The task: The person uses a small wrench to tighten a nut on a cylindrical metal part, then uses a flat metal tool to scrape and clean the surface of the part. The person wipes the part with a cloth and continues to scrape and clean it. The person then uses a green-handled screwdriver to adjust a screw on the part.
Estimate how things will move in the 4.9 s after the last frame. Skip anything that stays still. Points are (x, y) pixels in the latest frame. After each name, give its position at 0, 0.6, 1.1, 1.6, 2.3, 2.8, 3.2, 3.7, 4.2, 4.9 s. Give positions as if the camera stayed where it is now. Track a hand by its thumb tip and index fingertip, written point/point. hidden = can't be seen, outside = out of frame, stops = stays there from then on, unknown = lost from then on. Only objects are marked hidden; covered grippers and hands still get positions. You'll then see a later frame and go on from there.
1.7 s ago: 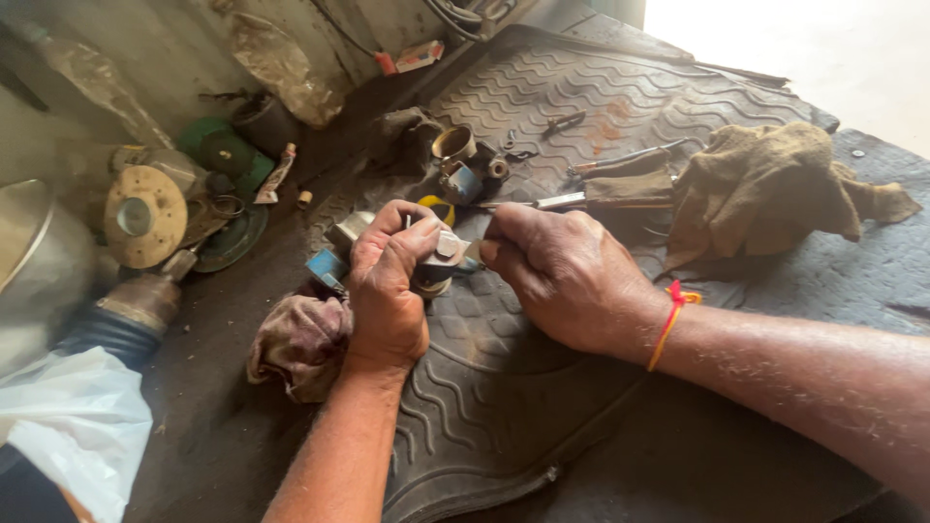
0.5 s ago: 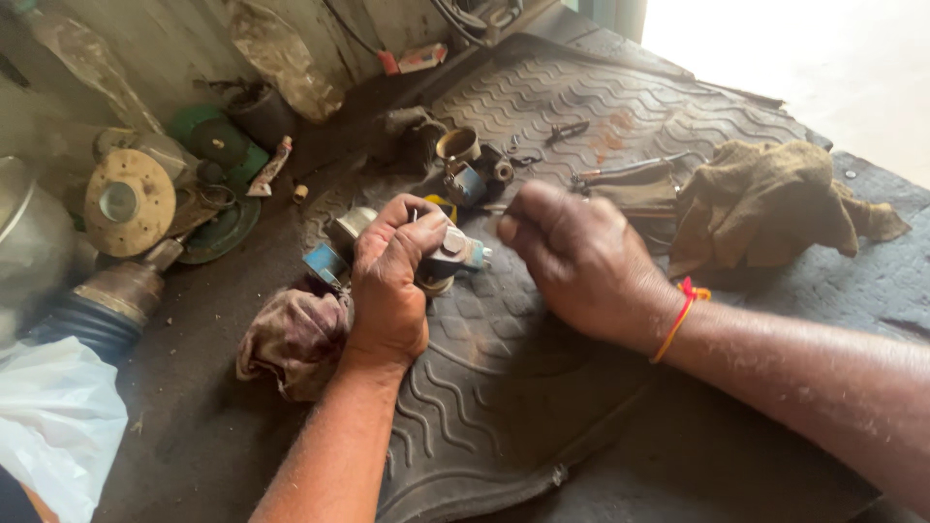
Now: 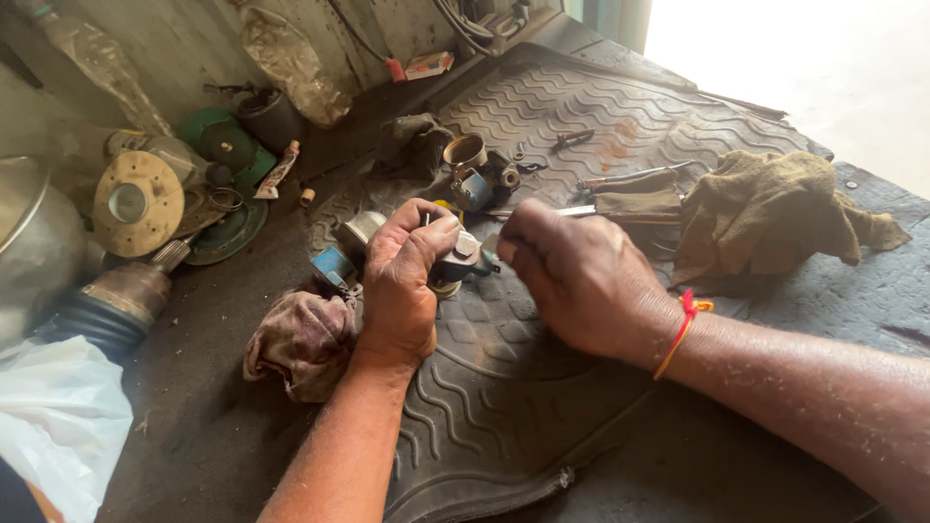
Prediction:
cylindrical metal solenoid valve with blue connector: (458, 259) (459, 257) (460, 260) (460, 261) (455, 262) (454, 262) (455, 263) (438, 248) (440, 248) hidden
flat metal utility blade: hidden (492, 254) hidden hidden (503, 237) (501, 234) (503, 289) (506, 360) stops
olive-brown cloth: (767, 211) (767, 211) (767, 211) (767, 211) (767, 211) (767, 211) (767, 211) (767, 211) (686, 239) (436, 313)
left hand: (446, 220)/(452, 224) (445, 223)/(454, 224) (445, 225)/(456, 228) (446, 225)/(456, 228) (442, 225)/(453, 228) (438, 224)/(450, 228) (440, 225)/(451, 229) (412, 217)/(427, 214) stops
right hand: (506, 247)/(518, 245) (507, 261)/(522, 253) (515, 273)/(512, 265) (515, 273)/(520, 269) (513, 247)/(527, 238) (518, 242)/(533, 235) (525, 279)/(515, 264) (532, 245)/(554, 241) (684, 220)/(683, 195) (437, 253)/(432, 211)

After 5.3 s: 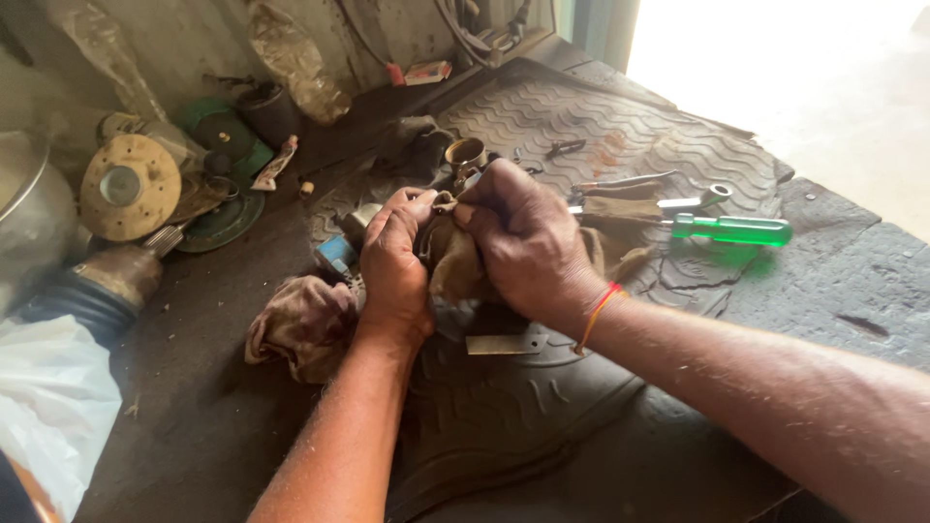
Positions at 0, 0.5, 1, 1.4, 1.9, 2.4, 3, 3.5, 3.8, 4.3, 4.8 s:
flat metal utility blade: (506, 344) (506, 344) (506, 344) (506, 344) (506, 344) (498, 343) (498, 355) (494, 360) (499, 308) (508, 225) (486, 228)
olive-brown cloth: (462, 269) (521, 177) (485, 252) (492, 266) (593, 188) (647, 176) stops
left hand: (423, 199)/(438, 205) (444, 207)/(451, 208) (426, 203)/(436, 206) (423, 205)/(436, 208) (448, 218)/(452, 220) (430, 208)/(438, 212) (437, 213)/(443, 214) stops
right hand: (463, 213)/(472, 208) (536, 131)/(534, 130) (481, 213)/(484, 191) (469, 222)/(471, 216) (552, 110)/(558, 95) (515, 374)/(521, 334) (513, 368)/(516, 338) (511, 372)/(507, 345) (517, 376)/(499, 346) (516, 227)/(524, 216) (500, 230)/(510, 218)

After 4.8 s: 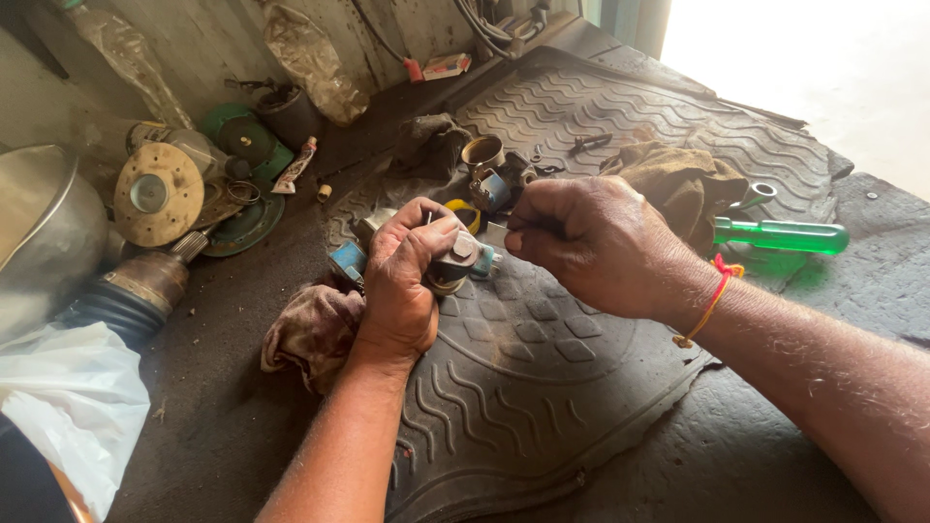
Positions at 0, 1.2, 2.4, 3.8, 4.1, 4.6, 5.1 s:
flat metal utility blade: (498, 235) (494, 241) hidden (502, 257) (496, 263) (495, 255) (497, 250)
right hand: (510, 241)/(522, 228) (507, 243)/(514, 237) (502, 270)/(509, 263) (521, 261)/(512, 251) (511, 271)/(504, 257) (511, 262)/(511, 254) (508, 271)/(507, 266)

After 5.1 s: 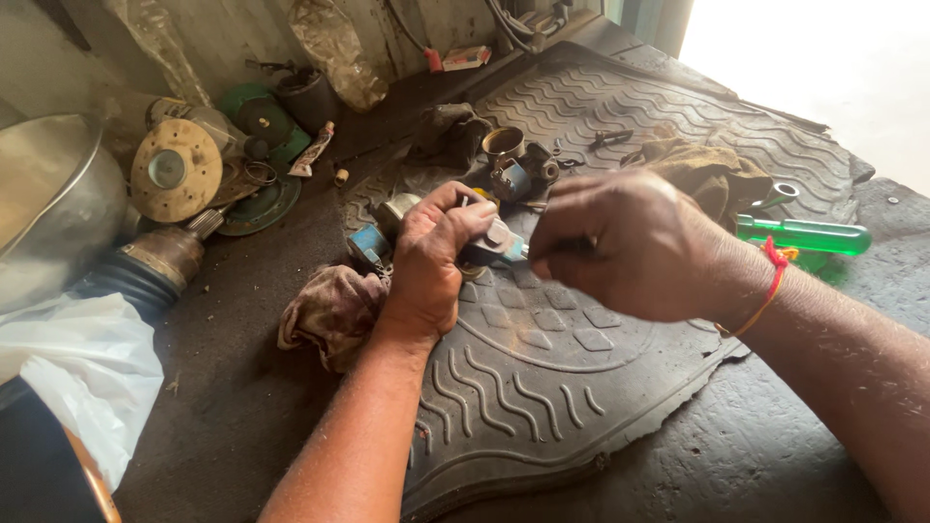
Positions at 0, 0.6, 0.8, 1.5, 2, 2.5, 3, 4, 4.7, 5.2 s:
right hand: (538, 255)/(536, 250) (543, 238)/(550, 228) (553, 247)/(554, 243) (548, 247)/(555, 234) (556, 239)/(556, 227) (547, 244)/(551, 234) (545, 239)/(550, 229) (540, 239)/(547, 228) (532, 239)/(546, 230) (536, 229)/(547, 228)

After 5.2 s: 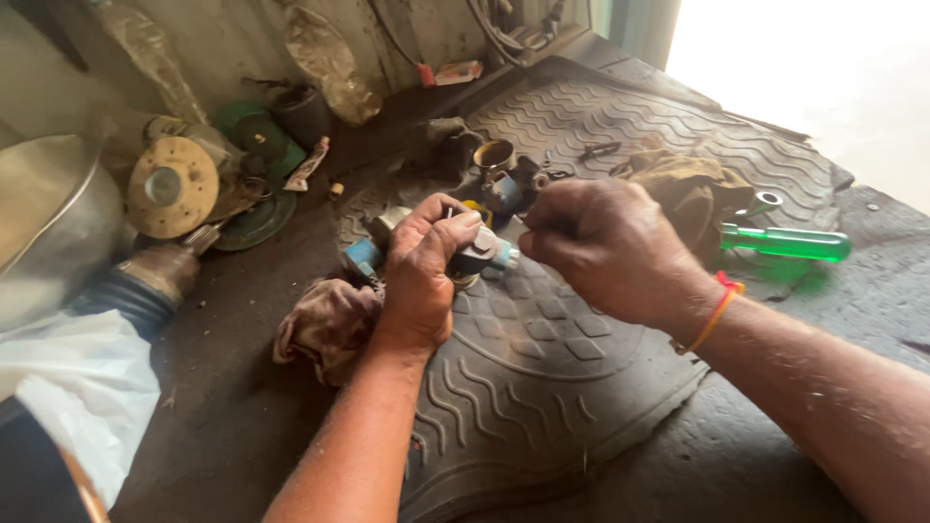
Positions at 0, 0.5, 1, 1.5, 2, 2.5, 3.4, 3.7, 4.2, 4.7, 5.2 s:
cylindrical metal solenoid valve with blue connector: (475, 253) (467, 249) (474, 253) (472, 246) (472, 249) (472, 249) (465, 249) (488, 262) (495, 247) stops
flat metal utility blade: (514, 234) (523, 301) (523, 247) (506, 288) (505, 230) (518, 209) (506, 229) (511, 229) (519, 228) (527, 228) (517, 235)
left hand: (468, 217)/(472, 220) (455, 212)/(462, 217) (467, 217)/(470, 218) (465, 210)/(469, 216) (462, 211)/(467, 215) (463, 209)/(465, 215) (456, 208)/(464, 215) (492, 205)/(496, 234) (495, 221)/(482, 202) (485, 206)/(485, 241) (486, 206)/(480, 237)
right hand: (522, 239)/(533, 238) (507, 277)/(507, 280) (516, 241)/(529, 239) (505, 278)/(504, 274) (514, 233)/(519, 219) (526, 216)/(537, 217) (521, 233)/(535, 225) (503, 257)/(510, 243) (551, 201)/(558, 192) (538, 232)/(537, 218) (522, 244)/(518, 228)

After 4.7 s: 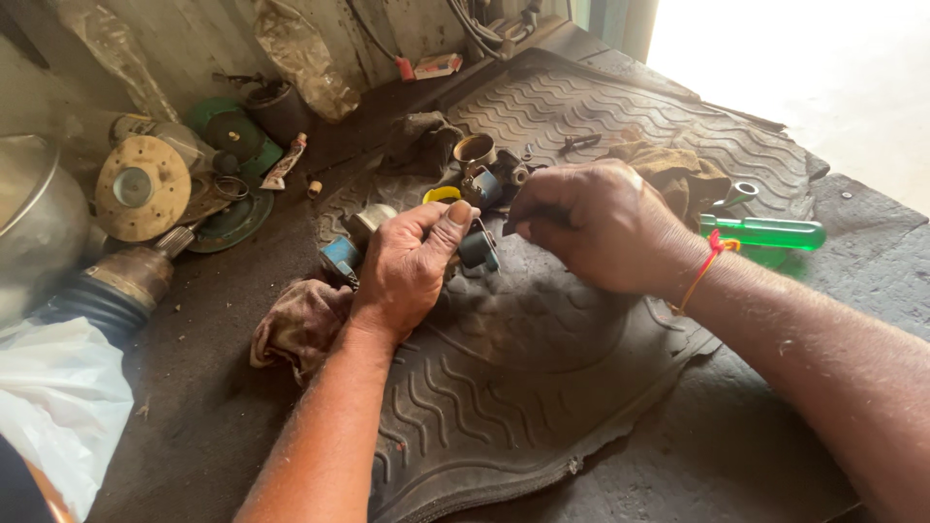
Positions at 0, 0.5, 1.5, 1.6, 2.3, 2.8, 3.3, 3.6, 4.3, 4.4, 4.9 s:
cylindrical metal solenoid valve with blue connector: (474, 247) (477, 247) (481, 259) (482, 259) (482, 252) (478, 250) (479, 251) (483, 251) (484, 255) (485, 255) (484, 263)
flat metal utility blade: (511, 227) (502, 234) hidden hidden (514, 223) (500, 250) (503, 254) (490, 241) (504, 228) (497, 235) (489, 239)
left hand: (468, 206)/(470, 240) (470, 205)/(465, 236) (482, 210)/(460, 239) (476, 215)/(467, 231) (459, 224)/(459, 218) (460, 217)/(459, 222) (460, 219)/(459, 223) (442, 216)/(455, 212) (434, 217)/(439, 196) stops
right hand: (523, 231)/(522, 217) (507, 243)/(502, 228) (518, 239)/(508, 235) (514, 243)/(510, 245) (533, 225)/(530, 206) (518, 250)/(510, 240) (517, 252)/(511, 238) (508, 246)/(510, 227) (508, 238)/(513, 235) (508, 237)/(511, 239) (509, 239)/(509, 244)

